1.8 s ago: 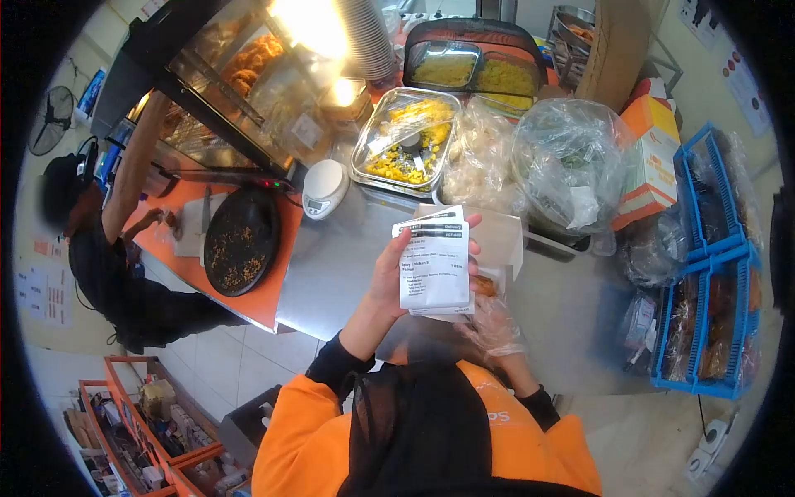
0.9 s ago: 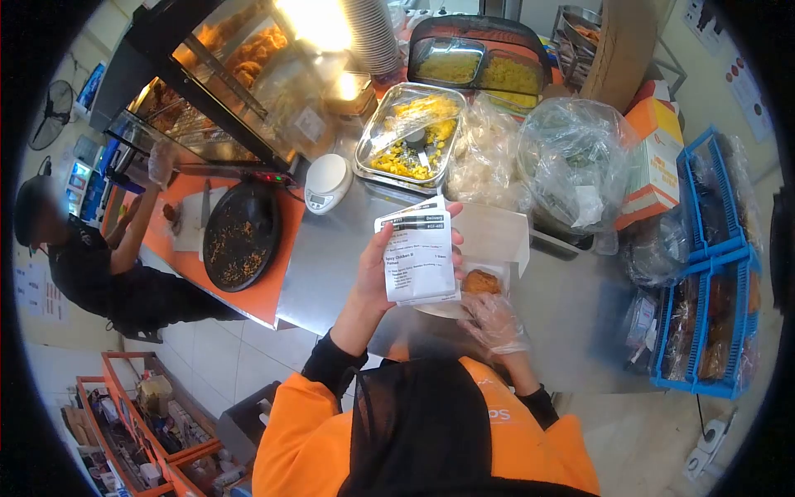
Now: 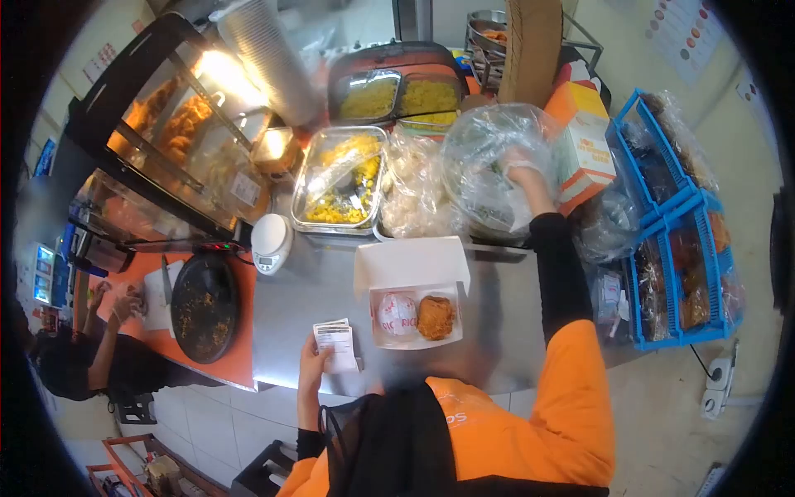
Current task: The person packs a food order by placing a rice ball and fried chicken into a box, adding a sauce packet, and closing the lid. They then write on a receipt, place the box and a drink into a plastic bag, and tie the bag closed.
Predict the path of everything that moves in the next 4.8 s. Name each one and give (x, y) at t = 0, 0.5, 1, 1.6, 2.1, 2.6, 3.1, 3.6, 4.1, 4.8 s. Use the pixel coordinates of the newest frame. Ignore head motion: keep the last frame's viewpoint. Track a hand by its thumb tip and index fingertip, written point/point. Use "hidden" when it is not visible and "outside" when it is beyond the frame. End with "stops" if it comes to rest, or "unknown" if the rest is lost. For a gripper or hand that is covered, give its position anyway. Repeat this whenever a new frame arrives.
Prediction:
bunch of white paper receipts: (335, 345) (324, 361) (361, 344) hidden hidden hidden (390, 332) stops
sprig of green leaves: hidden (516, 166) (410, 298) hidden hidden (400, 305) stops
left hand: (331, 350)/(326, 331) (320, 362)/(297, 338) (349, 351)/(332, 320) (395, 380)/(377, 363) (332, 321)/(313, 307) (275, 305)/(260, 298) (294, 353)/(269, 334) (288, 390)/(273, 379) (293, 397)/(280, 388) (291, 329)/(274, 321)
right hand: (498, 163)/(507, 156) (523, 167)/(530, 168) (399, 330)/(400, 322) (370, 318)/(379, 289) (336, 326)/(342, 297) (329, 377)/(319, 351) (326, 395)/(314, 385) (328, 395)/(317, 386) (326, 399)/(314, 393) (333, 401)/(321, 395)

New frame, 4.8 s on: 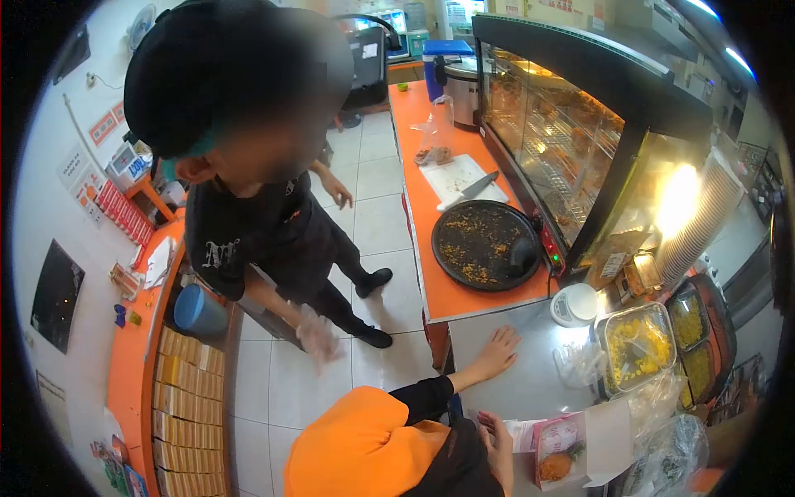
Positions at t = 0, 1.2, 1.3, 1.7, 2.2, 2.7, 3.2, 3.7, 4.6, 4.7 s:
left hand: (515, 355)/(519, 337) (427, 359)/(430, 343) (377, 373)/(379, 358) (292, 402)/(291, 396) (265, 299)/(263, 295) (266, 271)/(268, 274) (268, 177)/(269, 176) (297, 156)/(296, 159) (370, 94)/(372, 96) (375, 96)/(375, 97)
right hand: (482, 427)/(484, 414) (434, 400)/(432, 387) (406, 389)/(404, 377) (267, 327)/(262, 319) (268, 251)/(268, 251) (302, 225)/(308, 229) (338, 212)/(342, 215) (344, 138)/(346, 141) (395, 83)/(397, 84) (405, 75)/(407, 76)

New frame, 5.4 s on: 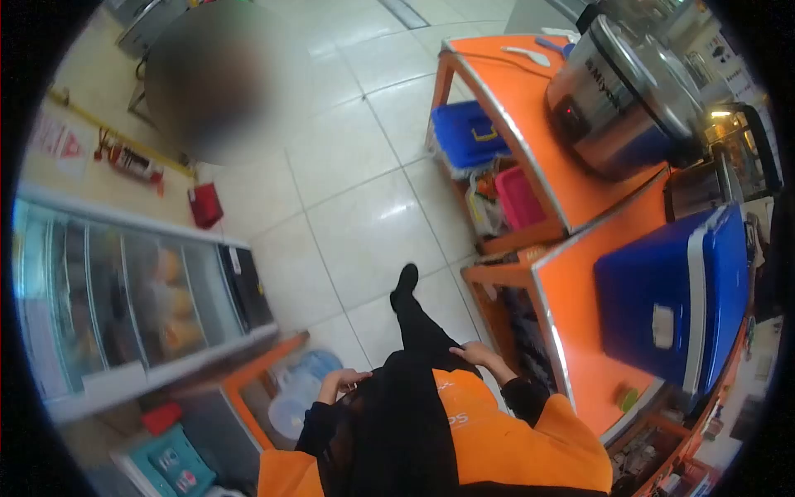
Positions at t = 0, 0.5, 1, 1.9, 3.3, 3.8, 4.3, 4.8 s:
blue plastic container lid: (470, 133) (470, 133) (482, 140) (474, 105) (463, 102) (463, 102) (463, 102) hidden
dark sauce packet: hidden hidden hidden hidden (462, 143) (427, 169) (380, 278) (460, 472)
left hand: (369, 377)/(359, 389) (358, 224)/(350, 219) (366, 158)/(367, 154) (450, 110)/(459, 108) (426, 123)/(426, 112) (437, 137)/(442, 132) (423, 179)/(431, 184) (519, 447)/(518, 443)
right hand: (449, 351)/(463, 354) (431, 140)/(421, 148) (486, 153)/(484, 149) (488, 119)/(482, 113) (470, 135)/(472, 136) (427, 166)/(426, 168) (378, 281)/(374, 279) (457, 478)/(455, 477)

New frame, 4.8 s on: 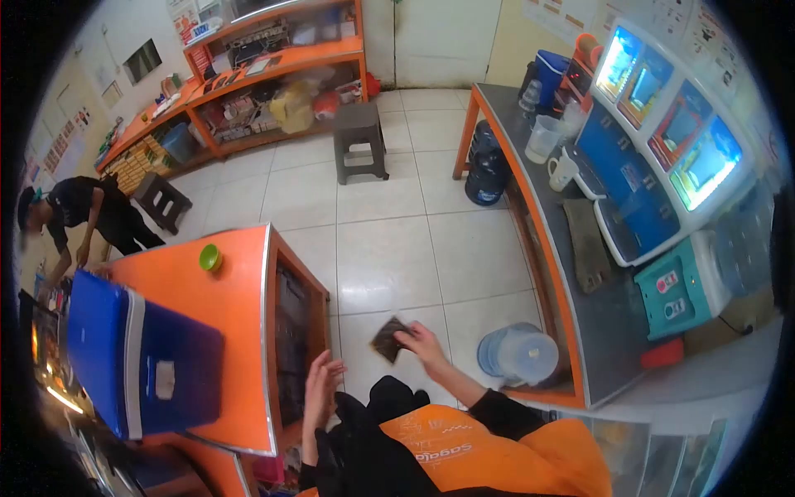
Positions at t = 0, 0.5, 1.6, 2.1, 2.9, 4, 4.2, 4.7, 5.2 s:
dark sauce packet: (393, 339) (341, 177) (218, 101) (190, 97) (119, 147) (73, 226) (58, 244) (137, 141) (137, 141)
left hand: (326, 367)/(326, 352) (330, 183)/(330, 183) (220, 117)/(213, 118) (190, 97)/(189, 98) (118, 146)/(118, 149) (72, 229)/(70, 235) (66, 257)/(66, 264) (62, 292)/(62, 300) (62, 293)/(63, 303)
right hand: (398, 335)/(400, 331) (351, 175)/(356, 175) (227, 86)/(230, 88) (191, 95)/(191, 95) (120, 148)/(120, 150) (73, 222)/(73, 223) (59, 240)/(59, 240) (55, 298)/(54, 300) (57, 297)/(59, 300)

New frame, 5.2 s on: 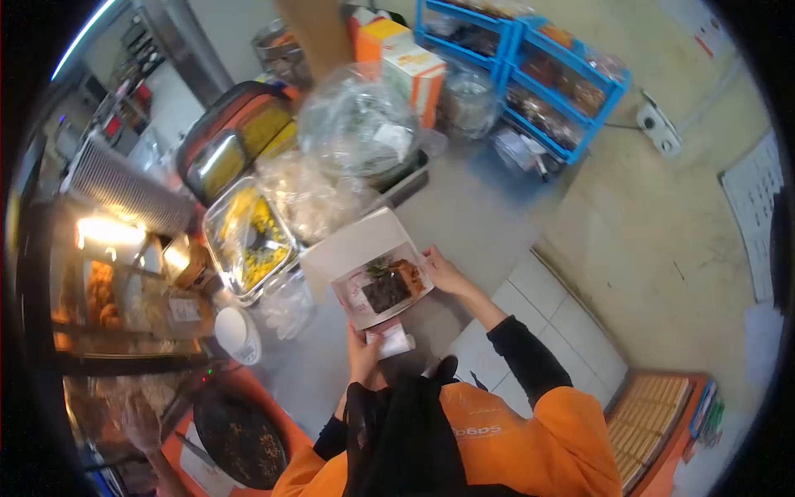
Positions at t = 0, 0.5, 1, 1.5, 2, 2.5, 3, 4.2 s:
bunch of white paper receipts: (393, 340) (388, 338) (566, 364) (634, 434) (660, 473) (662, 480) (654, 479) (652, 487)
red and white takeaway box with food: (381, 283) (449, 272) (601, 422) outside outside outside stops
ballpoint pen: hidden hidden hidden (647, 486) (647, 486) (647, 486) (652, 496) outside
left hand: (383, 333)/(358, 311) (378, 335)/(374, 331) (560, 358)/(557, 348) (633, 430)/(639, 427) (663, 468)/(666, 467) (664, 477)/(667, 475) (655, 477)/(658, 476) (647, 489)/(655, 486)
right hand: (423, 262)/(422, 253) (504, 278)/(493, 270) (609, 463)/(611, 451) outside outside (645, 490)/(650, 488) (655, 488)/(655, 489) outside

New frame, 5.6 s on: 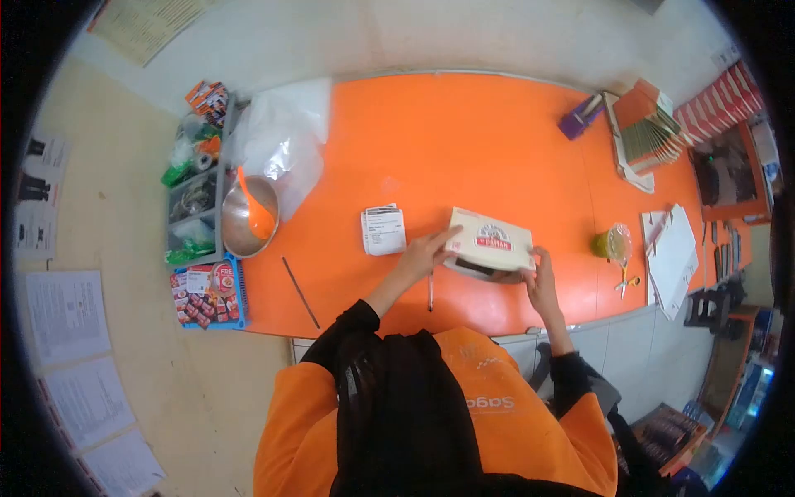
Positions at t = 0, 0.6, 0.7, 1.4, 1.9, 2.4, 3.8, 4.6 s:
red and white takeaway box with food: (489, 245) (488, 242) (487, 242) (473, 250) stops
clear plastic carrier bag: (281, 153) (281, 153) (281, 153) (274, 143) (270, 131) (282, 134) (390, 255) (468, 274)
left hand: (453, 257)/(458, 227) (448, 259)/(462, 242) (449, 257)/(462, 237) (309, 211)/(305, 199) (308, 131)/(293, 120) (301, 130)/(284, 120) (328, 260)/(377, 220) (518, 262)/(530, 236)
right hand: (522, 268)/(532, 251) (483, 275)/(486, 247) (469, 272)/(470, 244) (292, 145)/(290, 138) (288, 148)/(281, 146) (314, 123)/(313, 114) (488, 225)/(470, 183) (510, 304)/(506, 300)

